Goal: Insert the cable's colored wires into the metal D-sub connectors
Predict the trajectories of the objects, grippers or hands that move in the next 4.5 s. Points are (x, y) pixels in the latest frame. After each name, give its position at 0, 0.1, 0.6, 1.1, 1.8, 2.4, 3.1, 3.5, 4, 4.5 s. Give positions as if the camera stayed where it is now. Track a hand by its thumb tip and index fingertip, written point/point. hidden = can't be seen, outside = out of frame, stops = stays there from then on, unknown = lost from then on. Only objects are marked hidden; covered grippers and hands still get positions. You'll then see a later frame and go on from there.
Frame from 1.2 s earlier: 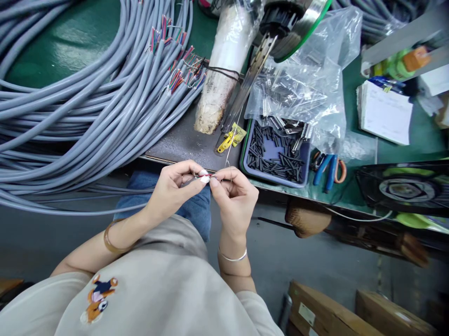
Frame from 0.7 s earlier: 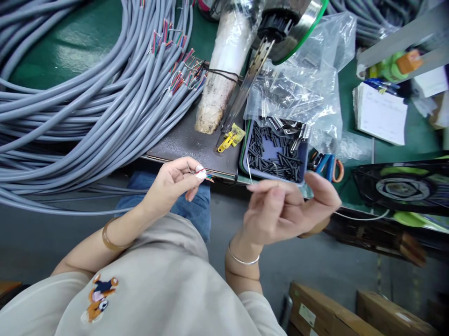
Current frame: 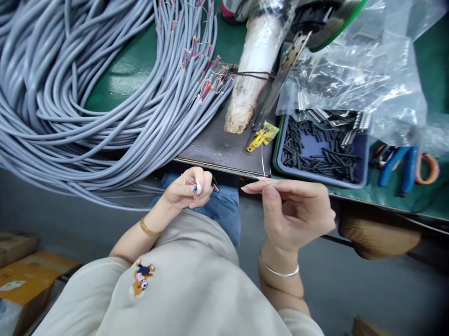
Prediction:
grey cable with colored wire ends: (194, 189) (193, 190) (230, 197) (215, 165) (230, 174) (231, 187) (226, 161) (229, 154) stops
metal D-sub connector: hidden hidden hidden (348, 130) (250, 171) (250, 187) (247, 160) (250, 153) stops
thin silver solder wire: (263, 161) (262, 160) (345, 136) (311, 144) (268, 155) hidden hidden hidden hidden hidden
left hand: (197, 189)/(191, 193) (196, 190)/(189, 193) (245, 203)/(243, 210) (229, 167)/(218, 168) (246, 176)/(237, 178) (245, 191)/(236, 189) (241, 163)/(234, 166) (242, 157)/(237, 160) (243, 156)/(238, 159) (250, 156)/(235, 161)
right hand: (258, 186)/(263, 187) (256, 185)/(259, 185) (326, 183)/(328, 179) (348, 132)/(353, 141) (262, 176)/(266, 185) (250, 188)/(259, 195) (255, 176)/(256, 175) (257, 171)/(258, 175) stops

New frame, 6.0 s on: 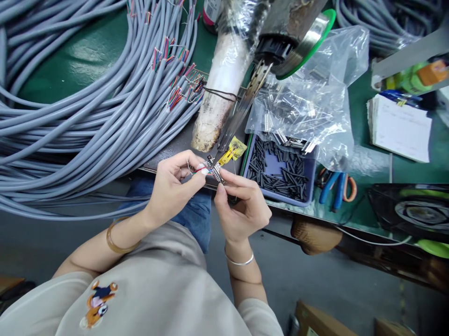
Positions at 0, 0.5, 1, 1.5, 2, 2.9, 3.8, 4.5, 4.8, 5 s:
grey cable with colored wire ends: (196, 168) (197, 168) (195, 169) (196, 169) (195, 170) (195, 171) (193, 169) (193, 169) (194, 175) (195, 183)
left hand: (212, 172)/(201, 176) (211, 173)/(202, 175) (209, 174)/(202, 176) (209, 175)/(202, 176) (211, 174)/(202, 176) (210, 175)/(201, 177) (209, 172)/(199, 176) (206, 172)/(200, 175) (207, 176)/(202, 181) (205, 185)/(205, 190)

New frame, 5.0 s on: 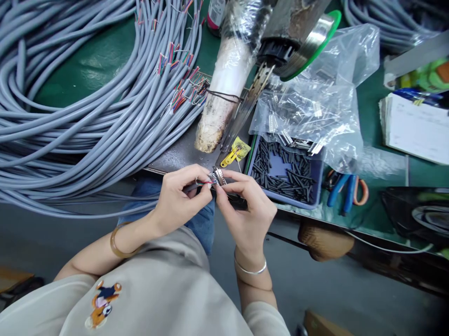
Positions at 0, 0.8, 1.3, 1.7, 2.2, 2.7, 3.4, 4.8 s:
grey cable with colored wire ends: (199, 184) (192, 187) (191, 186) (194, 187) (194, 172) (197, 169) (197, 171) (199, 181)
metal D-sub connector: (218, 177) (209, 184) (208, 186) (208, 180) (212, 166) (214, 165) (215, 166) (218, 181)
thin silver solder wire: (239, 165) (261, 183) (231, 181) (233, 173) (235, 163) hidden hidden (278, 183)
left hand: (208, 185)/(208, 191) (201, 196)/(200, 184) (203, 190)/(196, 186) (214, 194)/(197, 191) (213, 175)/(199, 176) (215, 172)/(202, 173) (217, 177)/(202, 175) (211, 187)/(203, 184)
right hand: (220, 187)/(221, 195) (281, 227)/(309, 224) (216, 197)/(218, 198) (216, 191)/(214, 192) (219, 183)/(220, 188) (220, 181)/(221, 184) (219, 180)/(221, 187) (266, 226)/(280, 216)

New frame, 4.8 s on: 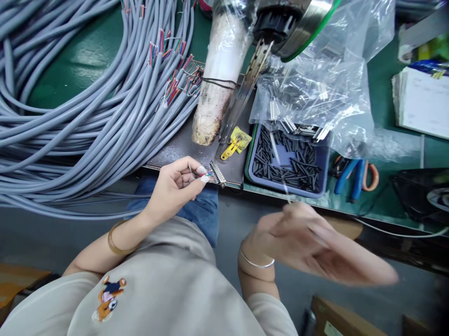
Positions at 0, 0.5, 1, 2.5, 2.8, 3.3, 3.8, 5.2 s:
grey cable with colored wire ends: (199, 175) (187, 188) (178, 193) (200, 164) (200, 162) (200, 163) (200, 166) (201, 193)
metal D-sub connector: (217, 175) (204, 185) (196, 193) (215, 158) (215, 157) (215, 158) (215, 159) (218, 180)
thin silver solder wire: (281, 173) (242, 174) hidden (243, 138) (240, 136) (240, 137) (241, 138) (251, 164)
left hand: (211, 180)/(202, 178) (185, 194)/(182, 189) (178, 198)/(172, 195) (214, 162)/(201, 167) (213, 160)/(203, 167) (211, 162)/(203, 168) (210, 166)/(202, 173) (210, 195)/(205, 200)
right hand: (270, 217)/(283, 206) (220, 207)/(222, 210) unknown

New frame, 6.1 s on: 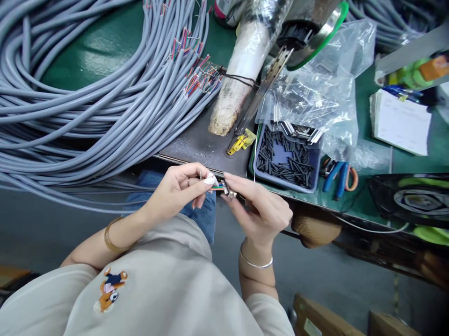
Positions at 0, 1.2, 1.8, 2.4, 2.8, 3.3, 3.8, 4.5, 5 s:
grey cable with colored wire ends: (208, 183) (208, 185) (207, 182) (205, 174) (203, 173) (211, 158) (215, 151) stops
metal D-sub connector: (227, 188) (228, 179) (224, 174) (219, 169) (217, 169) (224, 155) (228, 148) stops
thin silver solder wire: (255, 161) (256, 153) (254, 159) (247, 152) (247, 155) (250, 144) (249, 137) stops
left hand: (224, 184)/(209, 186) (216, 193)/(218, 196) (218, 190)/(209, 184) (202, 184)/(203, 180) (207, 179)/(200, 179) (235, 161)/(211, 163) (232, 150)/(217, 154) (227, 156)/(219, 161) (220, 155)/(220, 160)
right hand: (223, 193)/(226, 180) (245, 178)/(239, 166) (250, 187)/(262, 190) (223, 183)/(228, 186) (221, 185)/(224, 187) (228, 172)/(229, 179) (232, 164)/(234, 168) (231, 164)/(233, 170) (230, 160)/(231, 164)

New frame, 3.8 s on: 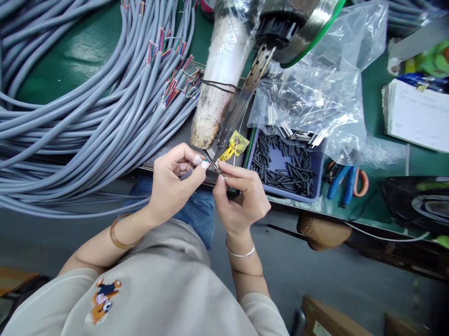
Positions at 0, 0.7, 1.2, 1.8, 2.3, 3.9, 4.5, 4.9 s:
grey cable with colored wire ends: (196, 164) (196, 168) (196, 168) (193, 173) (194, 169) (199, 203) (196, 191) (200, 193)
metal D-sub connector: (212, 161) (211, 161) (211, 159) (209, 163) (210, 159) (216, 202) (215, 191) (215, 190)
thin silver solder wire: (235, 147) (235, 149) (234, 149) (235, 154) (235, 149) hidden (280, 146) (243, 165)
short black heat-shrink tube: hidden hidden hidden hidden hidden hidden (286, 160) (225, 193)
left hand: (215, 163)/(199, 167) (210, 170)/(202, 175) (203, 168)/(203, 175) (203, 175)/(202, 177) (207, 169)/(205, 172) (205, 209)/(209, 210) (215, 201)/(206, 195) (211, 202)/(209, 197)

